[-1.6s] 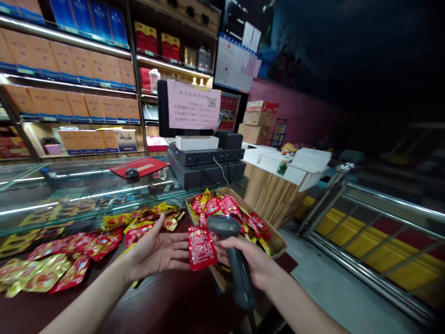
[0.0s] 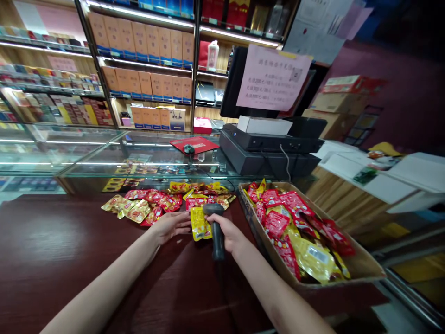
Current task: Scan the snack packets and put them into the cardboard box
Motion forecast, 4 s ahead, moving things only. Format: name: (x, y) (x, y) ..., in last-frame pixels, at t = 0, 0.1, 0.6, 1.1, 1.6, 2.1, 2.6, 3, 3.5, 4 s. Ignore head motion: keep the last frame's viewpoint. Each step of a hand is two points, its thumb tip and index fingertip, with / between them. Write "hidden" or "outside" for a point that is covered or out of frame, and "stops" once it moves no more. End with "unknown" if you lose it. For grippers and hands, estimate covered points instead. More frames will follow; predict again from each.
black handheld barcode scanner: (217, 229) (218, 227) (218, 239) (212, 245) (223, 237) (269, 229) (416, 263) (378, 253) (239, 228) (219, 216)
yellow snack packet: (200, 224) (202, 220) (199, 209) (200, 207) (203, 210) (234, 210) (331, 224) (337, 237) (345, 255) (345, 255)
left hand: (191, 213)/(192, 214) (197, 213)/(196, 211) (195, 203)/(191, 201) (195, 202)/(191, 200) (198, 204)/(195, 202) (220, 186)/(234, 196) (339, 192)/(349, 206) (297, 191)/(302, 200) (186, 184)/(193, 188) (198, 201)/(199, 197)
right hand: (207, 218)/(204, 218) (208, 216)/(205, 215) (207, 230)/(206, 229) (200, 235)/(202, 242) (211, 228)/(213, 223) (260, 215)/(255, 207) (404, 240)/(383, 229) (367, 234)/(351, 225) (229, 218)/(227, 213) (212, 206)/(213, 206)

